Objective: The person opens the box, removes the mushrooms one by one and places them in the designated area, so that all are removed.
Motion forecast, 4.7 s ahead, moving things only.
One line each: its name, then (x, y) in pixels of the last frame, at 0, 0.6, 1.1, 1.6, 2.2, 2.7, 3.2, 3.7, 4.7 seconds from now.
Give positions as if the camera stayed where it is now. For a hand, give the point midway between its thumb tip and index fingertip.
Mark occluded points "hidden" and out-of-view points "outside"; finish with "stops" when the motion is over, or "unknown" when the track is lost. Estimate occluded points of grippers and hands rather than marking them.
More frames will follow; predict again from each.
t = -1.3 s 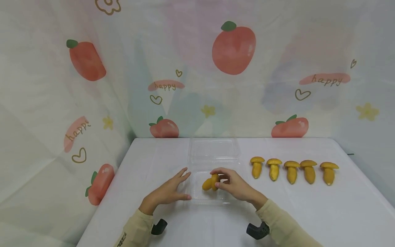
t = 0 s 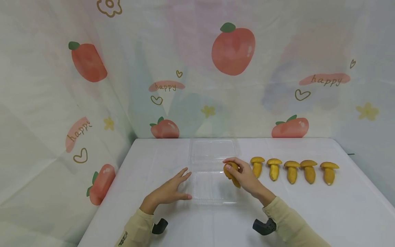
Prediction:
yellow toy mushroom: (233, 174) (244, 170) (258, 168) (275, 167) (299, 169) (314, 169) (332, 167) (351, 169) (349, 174)
right hand: (232, 164) (245, 162) (263, 162) (281, 160) (303, 162) (319, 161) (338, 159) (359, 160) (363, 170)

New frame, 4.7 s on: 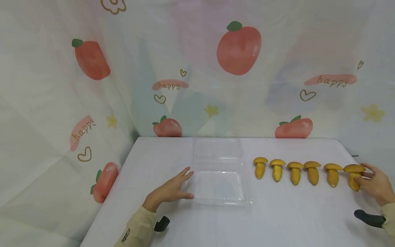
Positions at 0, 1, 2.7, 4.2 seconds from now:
right hand: (367, 172) (359, 171) unknown

